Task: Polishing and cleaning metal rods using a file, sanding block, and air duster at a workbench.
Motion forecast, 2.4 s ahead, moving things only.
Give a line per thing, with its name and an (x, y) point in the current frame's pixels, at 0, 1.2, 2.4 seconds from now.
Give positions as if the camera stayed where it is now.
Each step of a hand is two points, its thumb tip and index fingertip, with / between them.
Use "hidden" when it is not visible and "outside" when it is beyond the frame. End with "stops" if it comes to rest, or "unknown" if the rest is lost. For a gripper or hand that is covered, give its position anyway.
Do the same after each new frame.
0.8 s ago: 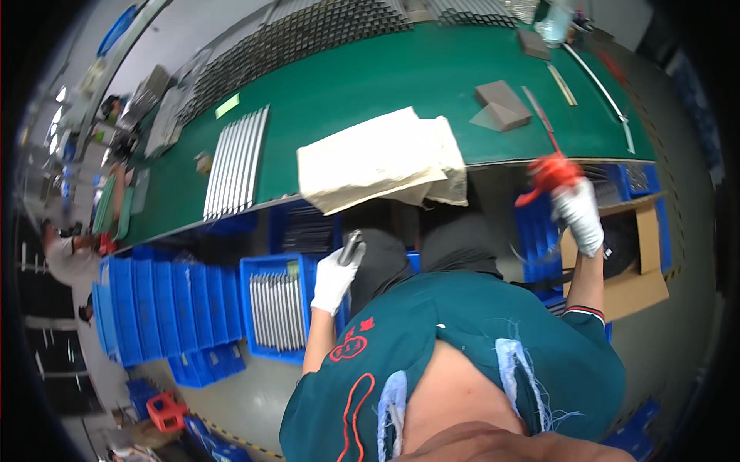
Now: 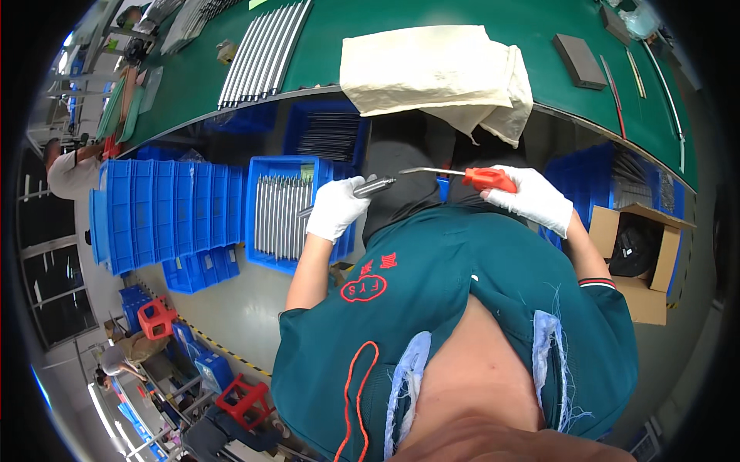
red air duster gun: (488, 180) (673, 165) (641, 118)
silver metal rod: (345, 198) (401, 134) (419, 122)
gray sanding block: (579, 61) (579, 61) (480, 42)
left hand: (373, 185)/(362, 193) (415, 99)/(406, 127) (416, 91)/(435, 119)
right hand: (483, 196)/(481, 180) (662, 162)/(666, 164) (499, 80)/(482, 41)

